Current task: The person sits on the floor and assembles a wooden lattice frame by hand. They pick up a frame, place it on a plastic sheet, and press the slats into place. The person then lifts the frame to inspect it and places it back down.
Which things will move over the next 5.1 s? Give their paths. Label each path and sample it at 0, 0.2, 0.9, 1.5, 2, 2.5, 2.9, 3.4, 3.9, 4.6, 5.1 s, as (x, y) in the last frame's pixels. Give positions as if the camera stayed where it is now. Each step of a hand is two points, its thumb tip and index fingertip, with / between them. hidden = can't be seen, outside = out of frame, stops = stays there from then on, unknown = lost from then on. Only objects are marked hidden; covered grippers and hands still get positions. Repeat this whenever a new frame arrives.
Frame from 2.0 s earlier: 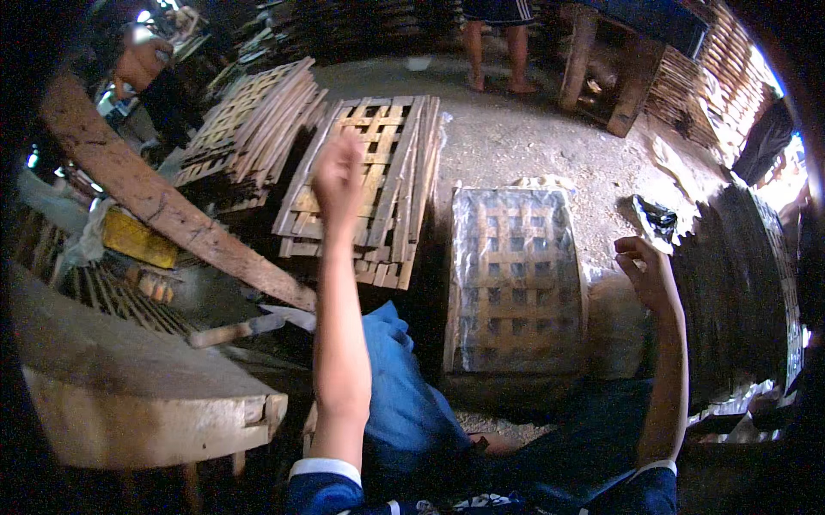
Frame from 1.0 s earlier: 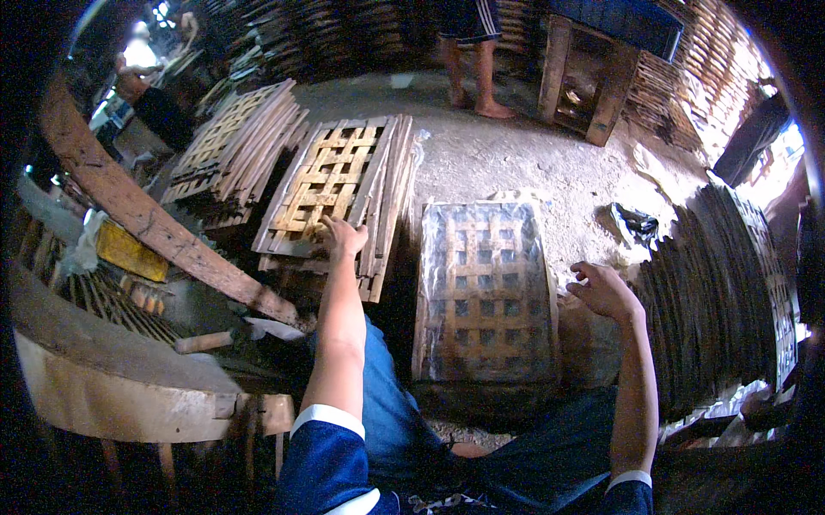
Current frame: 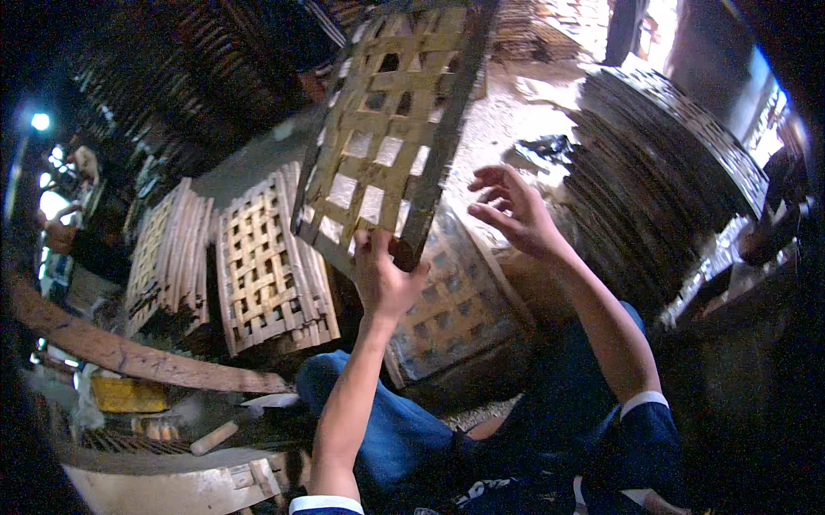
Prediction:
woven bamboo lattice frame: (389, 118) (452, 149) (429, 155) (429, 163) (428, 169) (428, 168) (437, 166) (449, 167) (457, 169) (458, 161) (446, 156)
left hand: (419, 258)/(395, 248) (460, 273)/(439, 254) (439, 273)/(420, 254) (439, 279)/(418, 259) (446, 277)/(423, 259) (443, 278)/(418, 266) (446, 282)/(423, 269) (440, 293)/(421, 278) (438, 295)/(420, 277) (439, 294)/(420, 276) (441, 281)/(421, 265)
right hand: (474, 208)/(478, 177) (484, 217)/(508, 184) (475, 196)/(481, 183) (533, 162)/(539, 160) (481, 212)/(485, 199) (510, 178)/(517, 174) (521, 171)/(529, 154) (511, 179)/(522, 159) (536, 151)/(557, 124) (548, 131)/(551, 131) (523, 163)/(520, 160)

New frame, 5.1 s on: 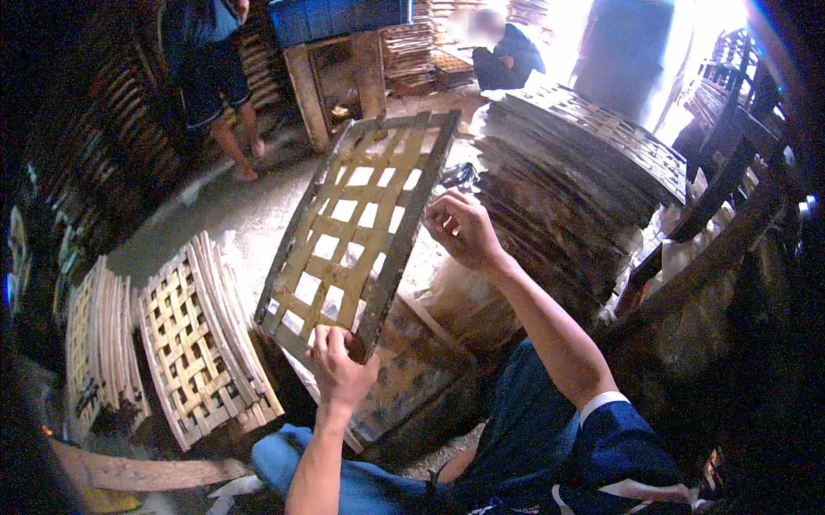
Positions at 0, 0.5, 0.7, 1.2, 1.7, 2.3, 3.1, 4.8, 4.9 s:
woven bamboo lattice frame: (355, 224) (358, 226) (349, 229) (341, 241) (342, 249) (368, 255) (396, 271) (372, 269) (371, 271)
left hand: (373, 351)/(349, 341) (377, 352)/(354, 342) (372, 355)/(349, 344) (377, 355)/(352, 346) (376, 364)/(351, 353) (374, 372)/(369, 353) (377, 381)/(378, 373) (358, 374)/(358, 361) (360, 378)/(358, 364)
right hand: (434, 219)/(430, 217) (442, 200)/(448, 183) (434, 199)/(440, 184) (433, 202)/(436, 193) (462, 188)/(465, 177) (364, 354)/(339, 326) (376, 329)/(338, 312) (374, 334)/(336, 309) (383, 319)/(343, 297)

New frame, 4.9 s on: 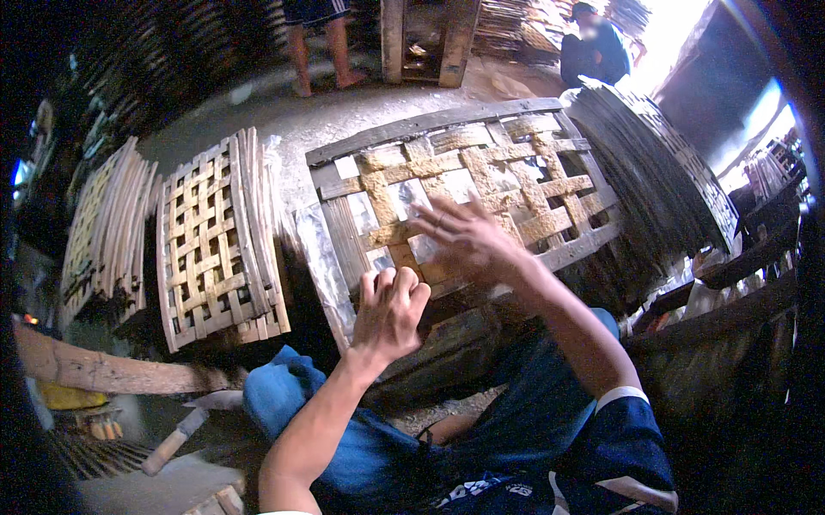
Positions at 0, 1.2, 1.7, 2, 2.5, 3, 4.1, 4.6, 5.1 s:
woven bamboo lattice frame: (464, 197) (498, 227) (489, 231) (492, 237) (496, 214) (471, 227) (459, 186) (468, 175) (436, 188)
left hand: (415, 309)/(419, 293) (439, 311)/(440, 301) (442, 314)/(442, 304) (451, 318)/(450, 315) (449, 318)/(453, 297) (444, 316)/(446, 303) (424, 302)/(423, 279) (416, 286)/(415, 269) (410, 301)/(408, 278)
right hand: (452, 254)/(419, 217) (463, 159)/(492, 164) (460, 163)/(473, 166) (463, 171)/(471, 174) (561, 132)/(572, 127) (550, 161)/(567, 136) (495, 203)/(489, 167) (456, 248)/(436, 220) (539, 180)/(555, 150)

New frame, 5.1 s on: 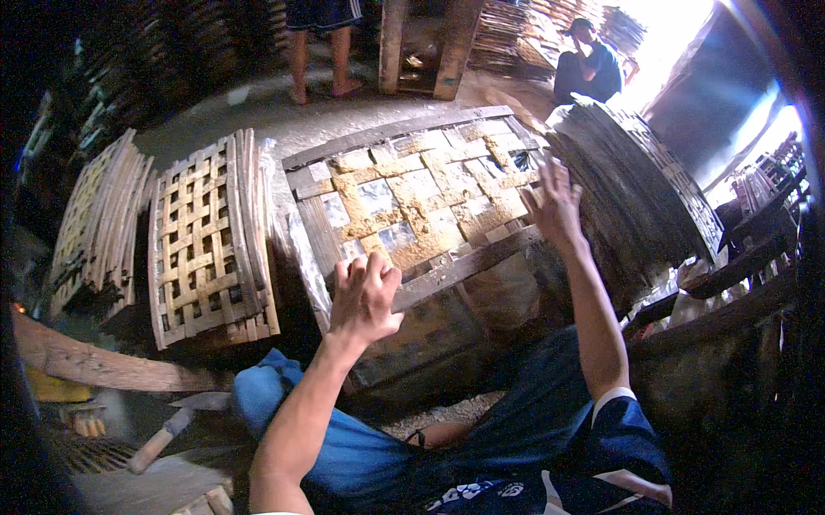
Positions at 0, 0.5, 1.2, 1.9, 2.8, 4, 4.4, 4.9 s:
woven bamboo lattice frame: (423, 200) (440, 215) (443, 230) (468, 233) (430, 194) (422, 195) (413, 202) (422, 211)
left hand: (395, 307)/(393, 284) (397, 312)/(400, 289) (396, 302)/(397, 299) (414, 317)/(420, 311) (384, 302)/(380, 279) (380, 304)/(378, 276) (377, 301)/(376, 276) (383, 292)/(385, 281)
right hand: (523, 193)/(539, 164) (492, 197)/(499, 166) (416, 205)/(409, 187) (421, 209)/(418, 204) (556, 172)/(567, 163) (466, 197)/(465, 188) (465, 197)/(465, 190) (400, 222)/(399, 201)

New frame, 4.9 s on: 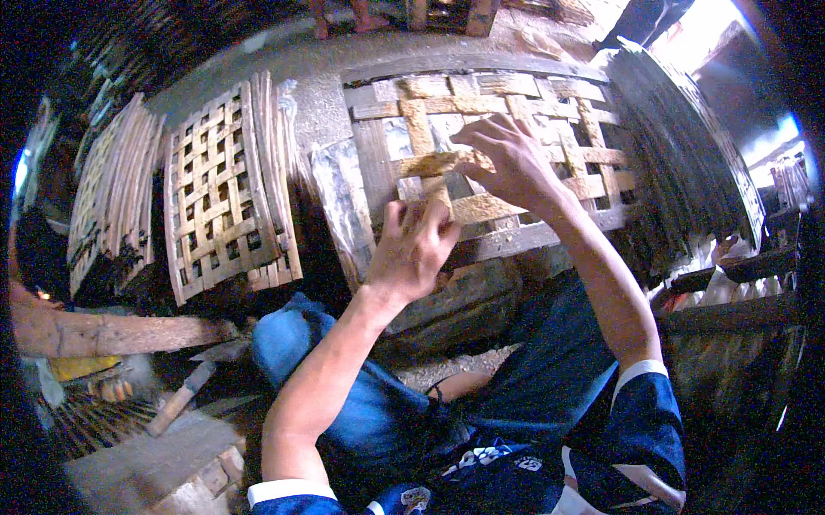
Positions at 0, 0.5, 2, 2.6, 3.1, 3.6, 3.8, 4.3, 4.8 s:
woven bamboo lattice frame: (492, 154) (523, 179) (503, 196) (516, 202) (510, 198) (508, 199) (514, 202) (518, 203) (521, 198)
left hand: (444, 245)/(447, 233) (464, 263)/(464, 256) (448, 286)/(455, 262) (457, 280)/(467, 267) (450, 292)/(463, 269) (456, 294)/(467, 268) (457, 297)/(466, 269) (468, 288)/(476, 267) (464, 279)/(468, 272)
right hand: (466, 165)/(465, 141) (486, 185)/(484, 176) (638, 131)/(657, 128) (495, 216)/(483, 196) (483, 205)/(479, 195) (546, 116)/(538, 115) (658, 122)/(652, 115) (573, 132)/(569, 119) (471, 210)/(480, 193)

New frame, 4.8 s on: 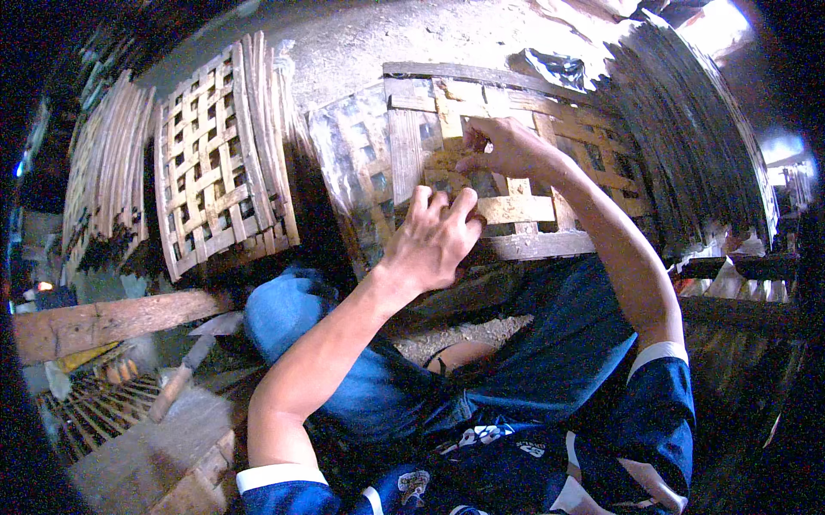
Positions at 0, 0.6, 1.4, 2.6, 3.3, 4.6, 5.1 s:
woven bamboo lattice frame: (518, 154) (515, 150) (495, 138) (513, 137) (510, 141) (362, 51) (334, 89)
left hand: (453, 241)/(458, 234) (456, 244)/(468, 226) (431, 248)/(437, 218) (471, 241)/(466, 240) (474, 242)/(468, 239) (317, 159)/(330, 130) (292, 161)/(326, 124)
right hand: (464, 166)/(475, 148) (455, 156)/(451, 135) (559, 108)/(567, 79) (514, 55)/(531, 63) (503, 56)/(514, 61) (592, 77)/(597, 67) (559, 82)/(556, 75)

